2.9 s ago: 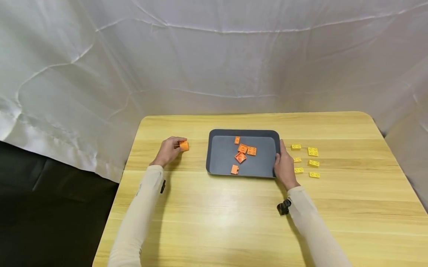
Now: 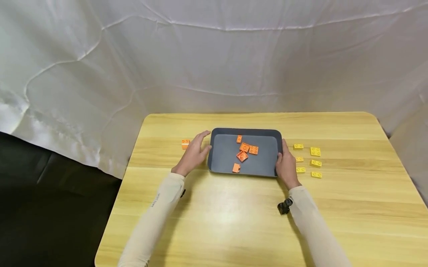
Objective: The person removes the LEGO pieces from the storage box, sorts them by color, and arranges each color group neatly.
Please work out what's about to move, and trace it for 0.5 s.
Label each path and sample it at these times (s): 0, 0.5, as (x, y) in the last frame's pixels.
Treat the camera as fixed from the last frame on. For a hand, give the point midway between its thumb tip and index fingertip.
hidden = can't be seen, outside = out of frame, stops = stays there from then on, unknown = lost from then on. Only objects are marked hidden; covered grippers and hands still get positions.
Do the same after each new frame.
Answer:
left hand: (212, 139) (234, 144)

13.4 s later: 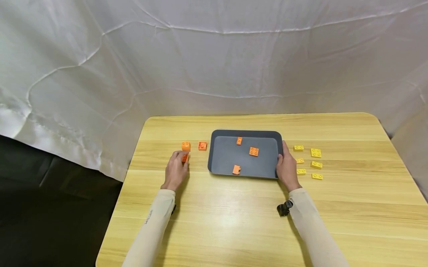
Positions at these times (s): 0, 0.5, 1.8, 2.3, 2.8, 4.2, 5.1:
left hand: (189, 158) (189, 159) (190, 158) (193, 149) (202, 146) (241, 148) (261, 151)

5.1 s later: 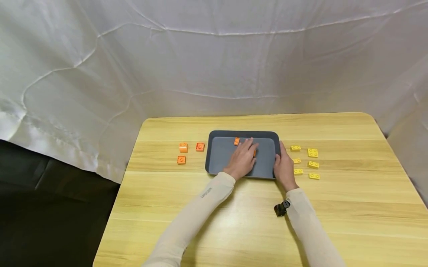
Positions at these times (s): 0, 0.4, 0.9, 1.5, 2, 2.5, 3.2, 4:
left hand: (258, 151) (261, 152) (262, 153) (259, 154) (258, 155) (256, 153) (244, 149) (225, 145)

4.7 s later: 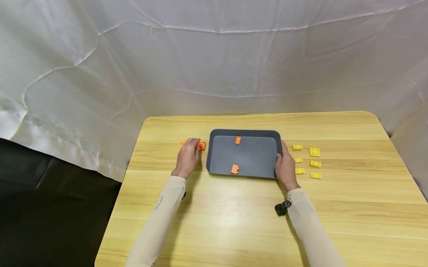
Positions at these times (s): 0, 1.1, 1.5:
left hand: (201, 144) (205, 155) (205, 155)

